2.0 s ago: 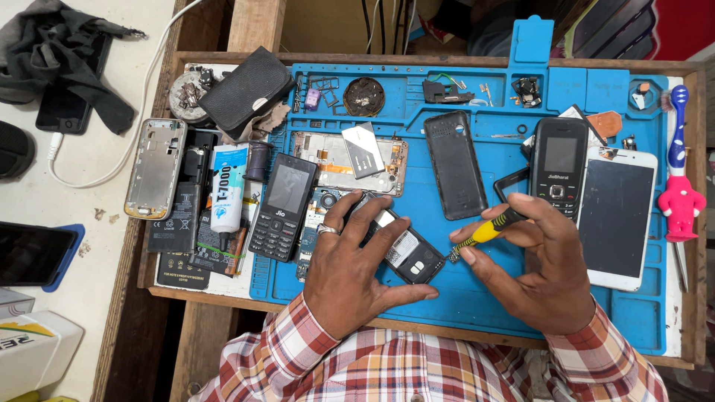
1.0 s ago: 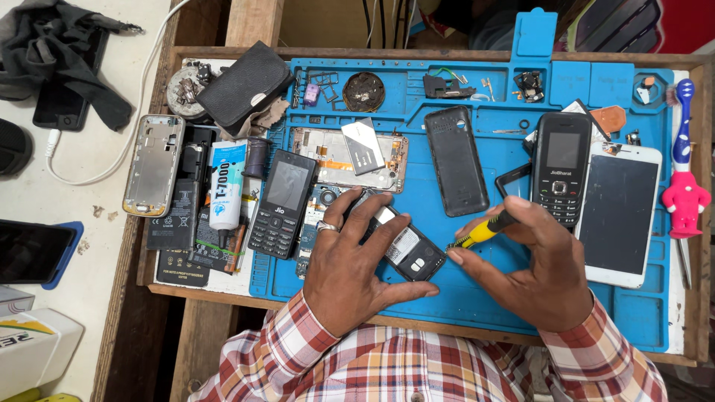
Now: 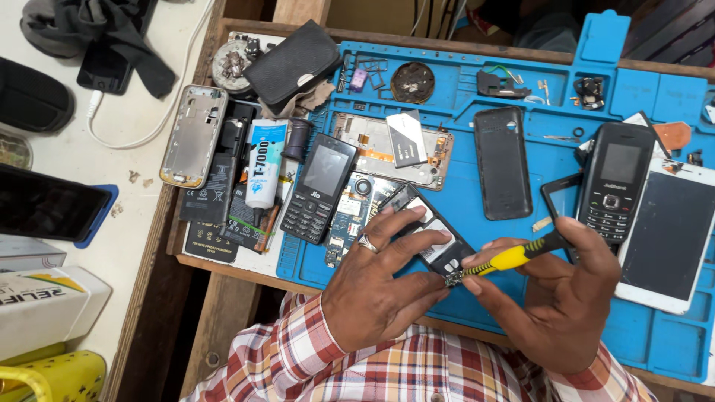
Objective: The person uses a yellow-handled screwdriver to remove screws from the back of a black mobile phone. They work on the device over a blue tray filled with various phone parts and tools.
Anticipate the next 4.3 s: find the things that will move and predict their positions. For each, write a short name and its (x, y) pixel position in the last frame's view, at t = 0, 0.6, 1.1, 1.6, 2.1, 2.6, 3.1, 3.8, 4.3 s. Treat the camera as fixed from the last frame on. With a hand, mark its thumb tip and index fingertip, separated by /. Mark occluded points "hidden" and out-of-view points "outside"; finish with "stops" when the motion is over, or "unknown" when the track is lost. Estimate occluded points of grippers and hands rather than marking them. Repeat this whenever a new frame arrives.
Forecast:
black phone with open back: (429, 236) (437, 237) (434, 239) (449, 226) (469, 240) (453, 207) (468, 212) (474, 233) (444, 237)
yellow-handled screwdriver: (508, 259) (601, 234) (621, 215) (635, 217) (639, 217) (528, 222) (517, 217) (577, 205) (591, 213)
left hand: (440, 304)/(435, 291) (404, 270)/(428, 247) (405, 245)/(460, 216) (437, 243)/(455, 201) (443, 229)/(468, 214) (434, 231)/(432, 154) (439, 251)/(433, 161) (431, 233)/(444, 183) (417, 264)/(415, 203)
right hand: (477, 282)/(557, 220) (545, 247)/(671, 194) (573, 233)/(702, 189) (587, 228)/outside (594, 231)/outside (504, 249)/(504, 229) (500, 252)/(502, 236) (525, 228)/(536, 209) (549, 228)/(662, 191)

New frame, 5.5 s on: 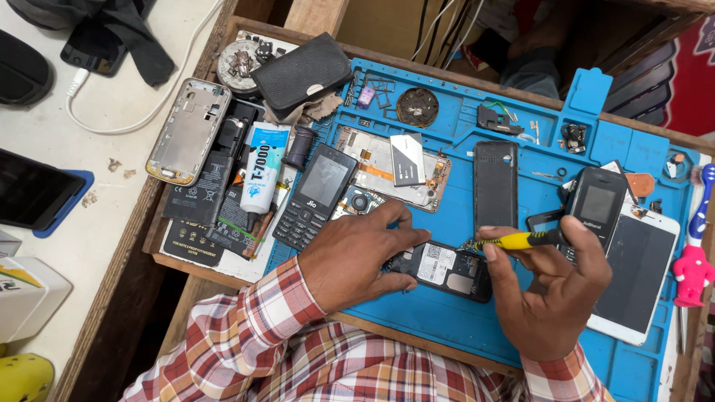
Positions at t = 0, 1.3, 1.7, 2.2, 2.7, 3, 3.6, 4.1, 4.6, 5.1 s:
black phone with open back: (439, 267) (443, 250) (441, 252) (436, 245) (442, 244) stops
yellow-handled screwdriver: (515, 241) (495, 220) (571, 243) (510, 249) (508, 247) (489, 260) (494, 250) (484, 256) (504, 247) (503, 261)
left hand: (411, 292)/(425, 237) (415, 279)/(422, 222) (416, 277)/(421, 222) (415, 275)/(417, 216) (420, 272)/(424, 215) (422, 272)/(426, 215) stops
right hand: (494, 249)/(561, 221) (477, 260)/(548, 212) (521, 251)/(625, 220) (484, 256)/(550, 226) (484, 256)/(548, 223) (467, 270)/(515, 241) (474, 266)/(523, 225) (466, 268)/(512, 235) (476, 260)/(550, 216) (475, 270)/(538, 235)

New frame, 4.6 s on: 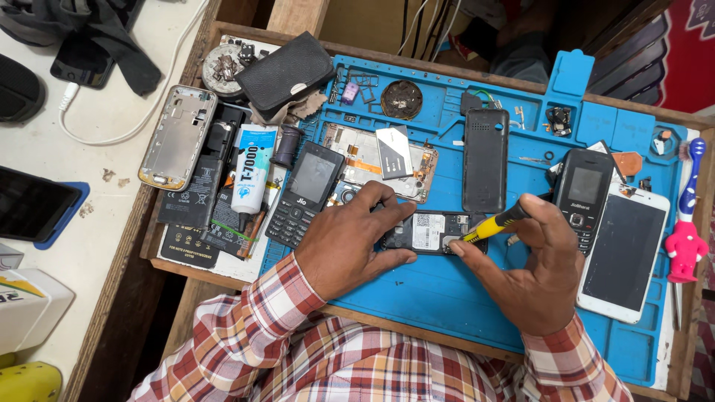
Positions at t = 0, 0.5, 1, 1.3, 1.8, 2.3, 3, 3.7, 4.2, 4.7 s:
yellow-handled screwdriver: (487, 228) (486, 240) (511, 221) (496, 229) (491, 233) (480, 240) (483, 235) (483, 233) (473, 244) (483, 233)
right hand: (462, 243)/(528, 194) (461, 253)/(515, 212) (486, 238)/(560, 196) (476, 246)/(538, 202) (471, 246)/(531, 203) (457, 249)/(517, 216) (461, 248)/(518, 203) (461, 250)/(512, 203) (456, 256)/(499, 215) (461, 251)/(511, 203)

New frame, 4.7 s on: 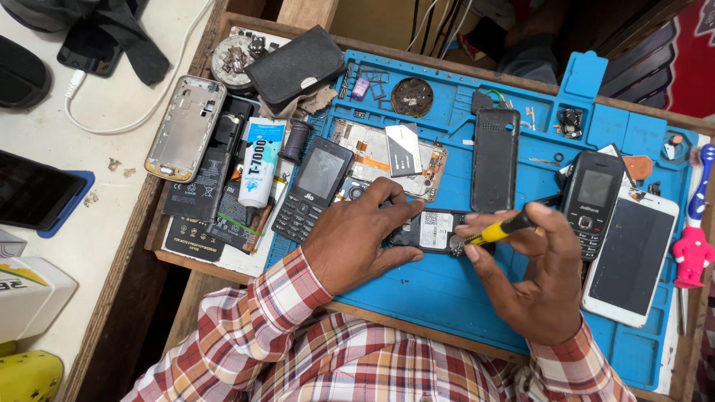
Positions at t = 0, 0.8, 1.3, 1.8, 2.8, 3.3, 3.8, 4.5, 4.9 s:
right hand: (470, 250)/(523, 202) (470, 246)/(538, 201) (472, 248)/(532, 202) (469, 247)/(525, 205) (469, 250)/(523, 203) (469, 248)/(522, 198) (469, 247)/(529, 197) (469, 245)/(543, 195) (473, 242)/(544, 193)

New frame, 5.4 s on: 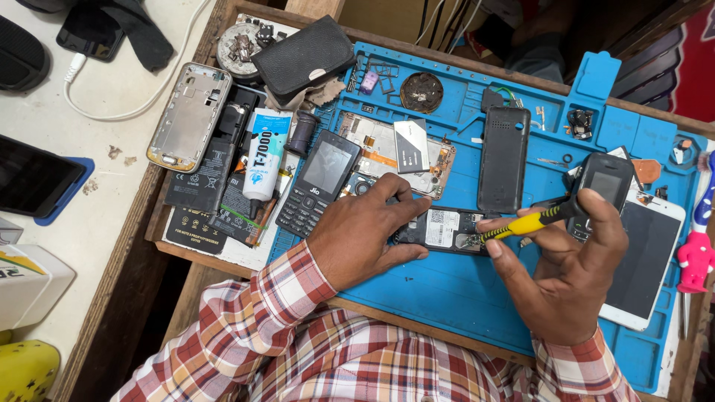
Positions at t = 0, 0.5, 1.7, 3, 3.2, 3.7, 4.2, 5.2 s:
yellow-handled screwdriver: (524, 224) (514, 226) (515, 227) (506, 234) (510, 227) (523, 224) (520, 220) (498, 233)
left hand: (420, 258)/(425, 203) (422, 259)/(425, 203) (421, 258)/(425, 202) (421, 257)/(424, 202) (420, 257)/(424, 202) (420, 258)/(425, 201) (420, 258)/(425, 202) (433, 279)/(430, 270)
right hand: (495, 244)/(574, 192) (490, 244)/(559, 192) (493, 244)/(566, 196) (476, 245)/(557, 210) (484, 246)/(558, 199) (492, 244)/(577, 187) (491, 240)/(567, 183) (475, 260)/(543, 192)

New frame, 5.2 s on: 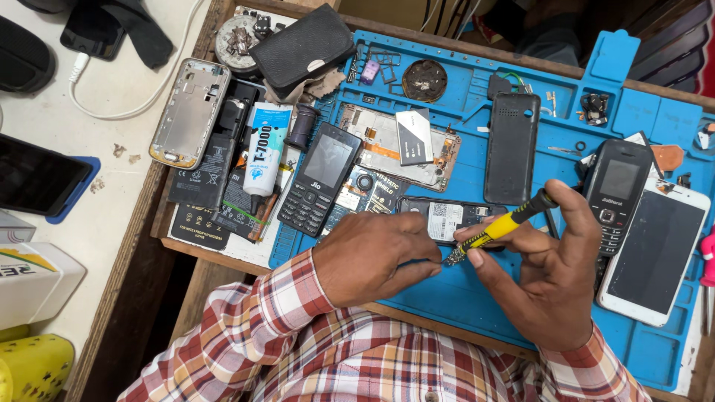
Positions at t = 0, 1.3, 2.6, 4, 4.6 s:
yellow-handled screwdriver: (499, 227) (651, 212) (561, 240) (556, 260) (541, 260)
left hand: (433, 275)/(431, 266) (465, 268)/(481, 213) (450, 266)/(471, 220) stops
right hand: (477, 255)/(546, 183) (600, 231)/outside (533, 262)/(618, 208) (531, 271)/(621, 250) (514, 267)/(586, 238)

